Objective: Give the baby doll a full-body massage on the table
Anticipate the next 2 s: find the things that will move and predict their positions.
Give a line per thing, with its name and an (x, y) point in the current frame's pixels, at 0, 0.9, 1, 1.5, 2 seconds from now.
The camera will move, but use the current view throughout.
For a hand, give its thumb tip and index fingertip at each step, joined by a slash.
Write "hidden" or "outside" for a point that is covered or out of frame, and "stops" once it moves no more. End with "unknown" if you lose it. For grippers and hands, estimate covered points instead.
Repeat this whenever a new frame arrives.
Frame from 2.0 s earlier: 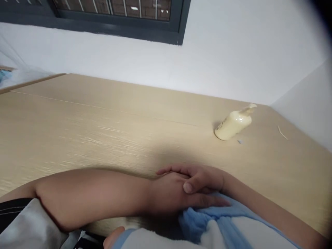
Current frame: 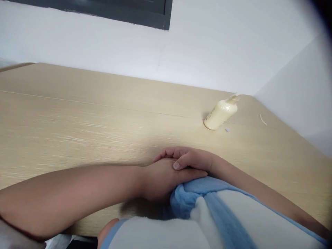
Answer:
right hand: (176, 170)/(157, 162) (184, 170)/(162, 163) (187, 169)/(162, 162) (175, 171)/(157, 161) (181, 171)/(160, 161)

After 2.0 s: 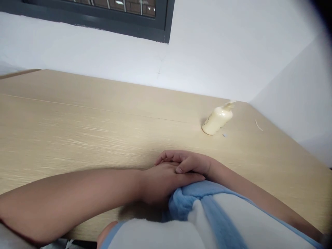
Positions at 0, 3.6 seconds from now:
baby doll in blue and white outfit: (202, 219) (170, 151)
left hand: (185, 199)/(207, 179) (165, 143)/(165, 135)
right hand: (179, 175)/(159, 166) (193, 127)/(174, 128)

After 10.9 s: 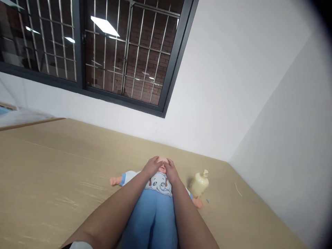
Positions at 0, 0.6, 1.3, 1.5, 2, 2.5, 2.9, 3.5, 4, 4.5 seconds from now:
right hand: (164, 162)/(166, 158) (166, 164)/(167, 162) (165, 166)/(167, 163) (165, 165)/(167, 163) (167, 168)/(168, 162) (167, 165)/(167, 163) (167, 168)/(168, 162) (167, 166)/(167, 162) (165, 166)/(167, 163) (168, 167)/(168, 162)

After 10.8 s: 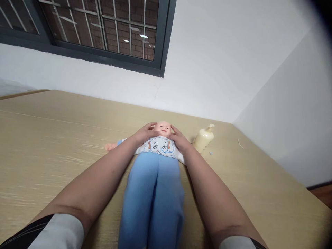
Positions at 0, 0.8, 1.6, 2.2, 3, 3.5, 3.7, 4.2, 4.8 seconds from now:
baby doll in blue and white outfit: (157, 160) (157, 160) (155, 160) (156, 168) stops
left hand: (161, 133)/(159, 124) (160, 134)/(158, 124) (156, 132)/(157, 126) (155, 129)/(153, 124) (204, 121)/(211, 131) (186, 118)/(195, 125) (168, 115)/(178, 121) (147, 107)/(166, 110) (134, 105)/(152, 107)

